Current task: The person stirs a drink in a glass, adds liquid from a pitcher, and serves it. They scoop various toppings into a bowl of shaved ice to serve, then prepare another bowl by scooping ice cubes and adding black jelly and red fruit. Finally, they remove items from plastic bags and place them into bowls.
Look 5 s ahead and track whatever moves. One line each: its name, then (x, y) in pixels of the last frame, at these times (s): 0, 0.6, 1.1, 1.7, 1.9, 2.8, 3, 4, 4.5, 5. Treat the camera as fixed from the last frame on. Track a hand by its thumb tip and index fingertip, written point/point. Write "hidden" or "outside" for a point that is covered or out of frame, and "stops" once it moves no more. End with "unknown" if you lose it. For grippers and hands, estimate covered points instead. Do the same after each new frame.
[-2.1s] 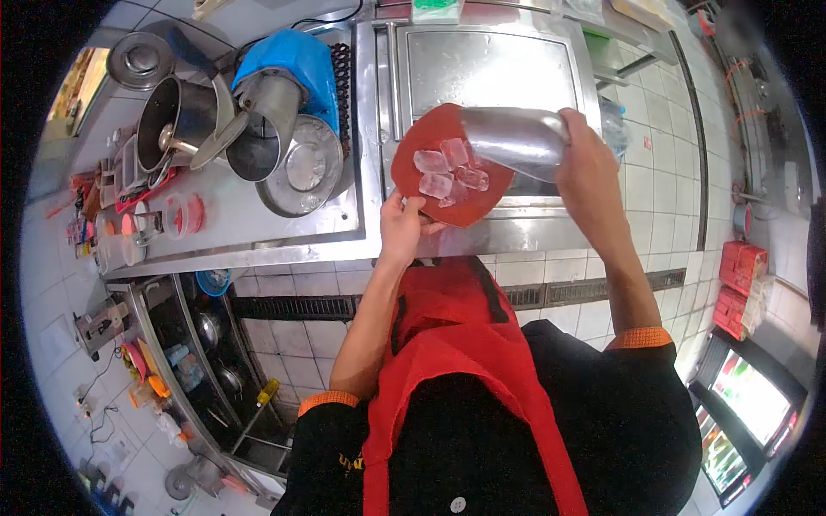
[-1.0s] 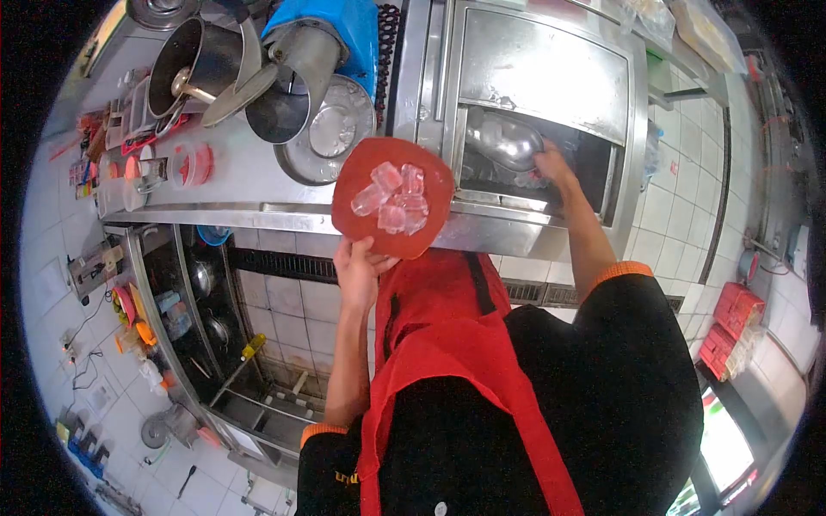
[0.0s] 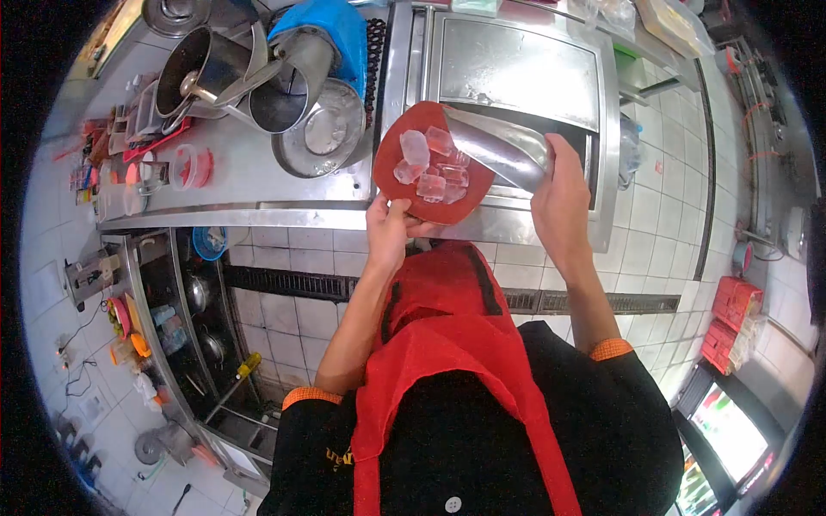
red-brown square bowl: (432, 164) (429, 164) (371, 195) (358, 215) (371, 203) (419, 171) (430, 172) (237, 239) (178, 238) (130, 231)
metal ice scoop: (501, 146) (481, 113) (516, 148) (470, 137) (481, 136) (514, 165) (482, 163) (345, 119) (293, 130) (293, 130)
left hand: (405, 194)/(409, 180) (395, 192)/(401, 178) (346, 229)/(347, 216) (338, 249)/(336, 235) (344, 236)/(348, 226) (390, 197)/(395, 186) (400, 198)/(406, 185) (232, 271)/(235, 260) (174, 265)/(178, 256) (128, 256)/(130, 248)
right hand: (549, 166)/(548, 132) (546, 113)/(531, 78) (545, 151)/(549, 140) (483, 136)/(488, 136) (494, 143)/(499, 139) (560, 175)/(553, 155) (537, 168)/(533, 141) (349, 110)/(363, 99) (229, 187)/(239, 167) (121, 168)/(126, 163)

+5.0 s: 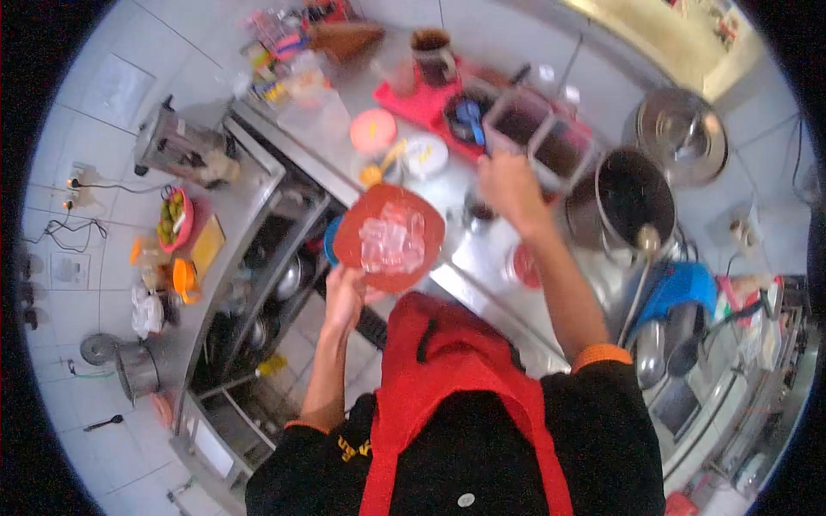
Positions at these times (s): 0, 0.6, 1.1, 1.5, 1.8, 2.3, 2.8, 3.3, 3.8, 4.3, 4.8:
red-brown square bowl: (390, 237) (354, 122) (352, 99) (353, 98) (356, 98) (356, 99) (366, 102) (389, 102) (397, 106) stops
blue-handled ladle: (474, 123) (464, 106) (447, 99) (455, 98) (454, 100) (463, 117) (472, 132) (476, 122) (486, 85) (442, 88) (433, 85)
left hand: (360, 267)/(365, 254) (323, 141)/(335, 135) (325, 114)/(336, 110) (327, 112)/(338, 109) (329, 113)/(340, 108) (329, 114)/(340, 111) (337, 115)/(348, 112) (360, 109)/(373, 109) stops
right hand: (487, 169)/(493, 170) (463, 123)/(469, 128) (445, 101)/(453, 95) (443, 104)/(454, 106) (446, 93)/(450, 101) (444, 101)/(448, 109) (481, 125)/(475, 125) (487, 113)/(481, 114) (496, 74)/(490, 77) (446, 72)/(442, 77) (421, 90)/(426, 77)

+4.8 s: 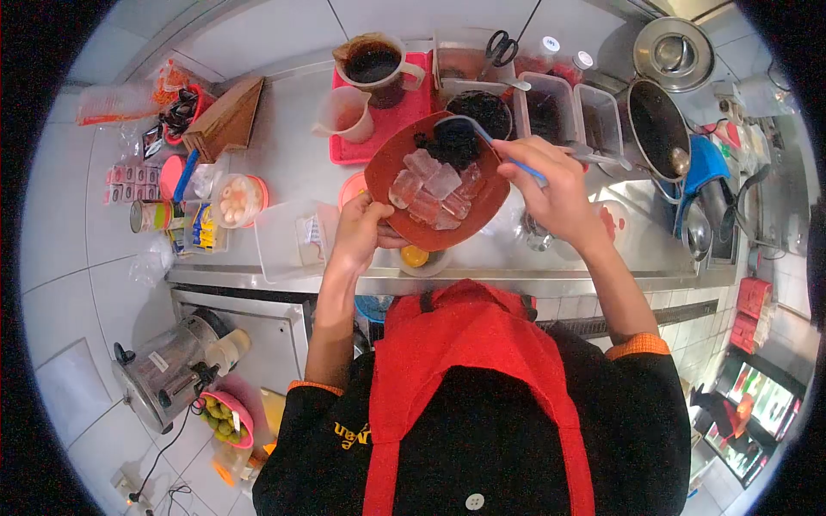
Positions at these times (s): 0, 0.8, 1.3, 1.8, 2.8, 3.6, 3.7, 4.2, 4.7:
red-brown square bowl: (438, 182) (438, 189) (462, 224) (580, 308) (646, 242) stops
blue-handled ladle: (485, 137) (482, 141) (497, 123) (501, 146) stops
clear tub of red fruit: (610, 224) (610, 224) (610, 224) (610, 224) (611, 229) (619, 299) (612, 304) (516, 323) (499, 326)
orange plastic spoon: (414, 255) (414, 255) (414, 255) (414, 255) (414, 255) (414, 255) (420, 250) (411, 249) (472, 298)
left hand: (388, 203)/(397, 190) (395, 213)/(404, 199) (420, 255)/(427, 237) (555, 335)/(551, 314) (597, 238)/(588, 245) (599, 305)/(587, 305) (593, 311)/(580, 308) (498, 345)/(485, 338) (479, 352)/(452, 328)
right hand: (505, 165)/(502, 143) (492, 175)/(494, 154) (506, 124)/(509, 117) (658, 264)/(639, 258) (672, 228)/(669, 211) (438, 188)/(436, 182) (435, 228)/(433, 222) (457, 246)/(445, 239) (544, 281)/(540, 274)

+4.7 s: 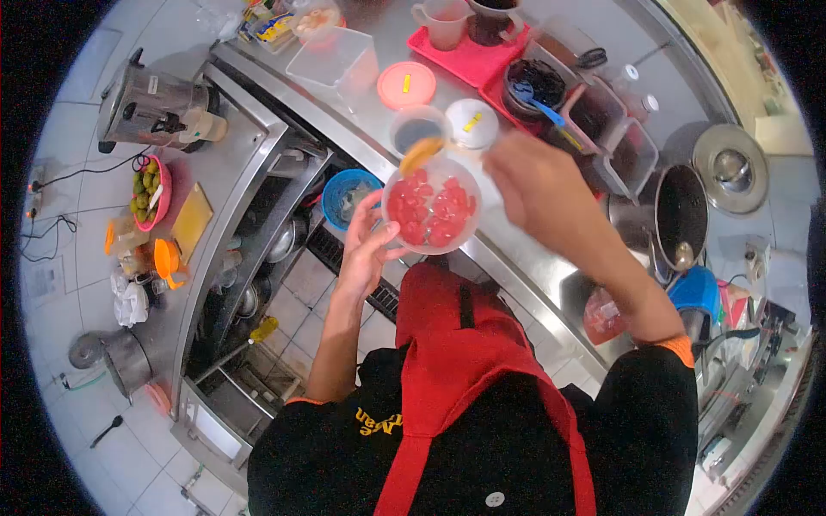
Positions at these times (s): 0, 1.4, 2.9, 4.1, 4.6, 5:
clear tub of red fruit: (431, 205) (579, 295) (575, 273) (575, 273) (574, 272) (524, 297)
orange plastic spoon: (429, 150) (645, 338) (617, 337) (622, 305) (607, 274) (603, 309)
left hand: (394, 219)/(388, 191) (569, 315)/(553, 290) (598, 329)/(603, 322) (554, 288)/(550, 275) (561, 262)/(555, 256) (489, 299)/(486, 292)
right hand: (503, 169)/(504, 158) (659, 362)/(654, 359) (618, 364)/(619, 360) (625, 329)/(628, 321) (620, 297)/(621, 290) (630, 325)/(625, 315)

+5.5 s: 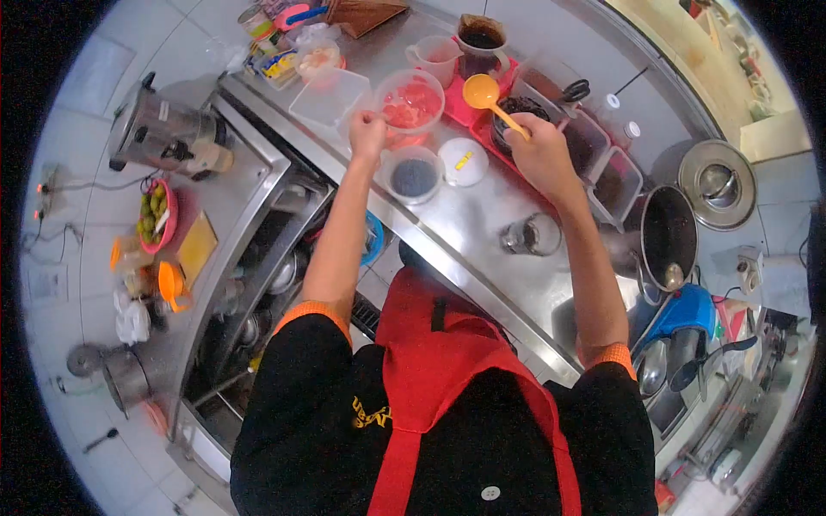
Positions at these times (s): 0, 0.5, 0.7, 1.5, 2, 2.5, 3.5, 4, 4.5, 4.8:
orange plastic spoon: (490, 102) (424, 111) (421, 142) (456, 127) (453, 150) (259, 259) hidden hidden hidden hidden
clear plastic bag of yellow fruit: hidden hidden hidden hidden hidden (104, 324) (116, 300) (100, 306) (105, 300) (110, 298)
open white plastic bag: hidden hidden hidden hidden hidden (112, 350) (115, 334) (127, 324) stops
left hand: (383, 114)/(377, 113) (393, 145)/(384, 148) (395, 161)/(389, 162) (348, 169)/(355, 177) (356, 345)/(367, 342) (299, 373)/(319, 376) (122, 325)/(123, 323) (105, 291)/(105, 290) (120, 291)/(117, 290) (127, 294)/(124, 293)
right hand: (516, 128)/(514, 121) (450, 124)/(449, 116) (446, 150)/(443, 143) (485, 128)/(483, 128) (460, 164)/(467, 160) (187, 224)/(183, 207) (126, 287)/(126, 288) (101, 286)/(103, 284) (114, 285)/(115, 285) (127, 283)/(127, 283)

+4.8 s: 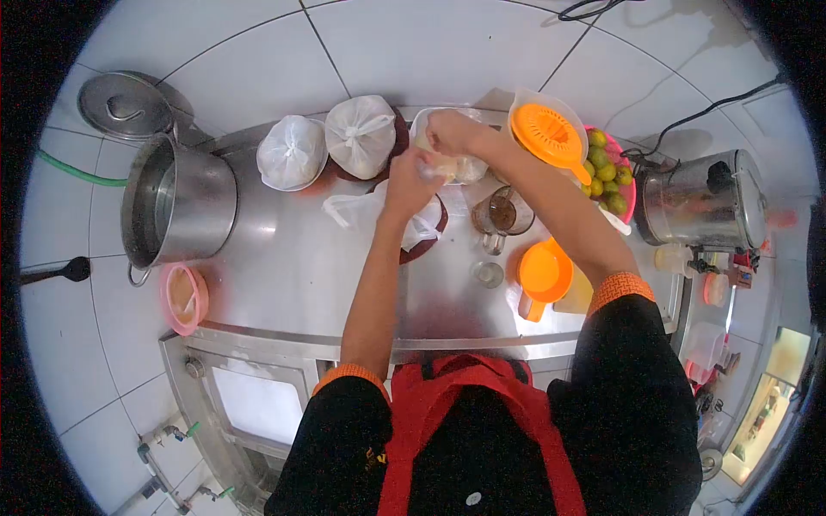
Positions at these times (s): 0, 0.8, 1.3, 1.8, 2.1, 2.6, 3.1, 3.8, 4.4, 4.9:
clear plastic bag of yellow fruit: (448, 157) (447, 147) (435, 146) (439, 153) (443, 155) (445, 153) (448, 151) (448, 135) (444, 137) (444, 147)
piece of yellow fruit: hidden hidden hidden hidden hidden (433, 145) (406, 150) (386, 216) stops
left hand: (438, 170)/(430, 156) (441, 155)/(432, 151) (436, 178)/(427, 166) (435, 175)/(425, 162) (438, 178)/(427, 176) (442, 149)/(423, 127) (415, 158)/(404, 144) (467, 147)/(460, 143) (476, 172)/(469, 161) (463, 193)/(455, 176)
right hand: (437, 142)/(431, 137) (434, 117)/(433, 111) (451, 136)/(447, 121) (446, 139)/(445, 136) (437, 146)/(435, 140) (452, 133)/(443, 134) (464, 130)/(464, 121) (461, 128)/(452, 125) (473, 135)/(450, 114) (454, 135)/(444, 125)

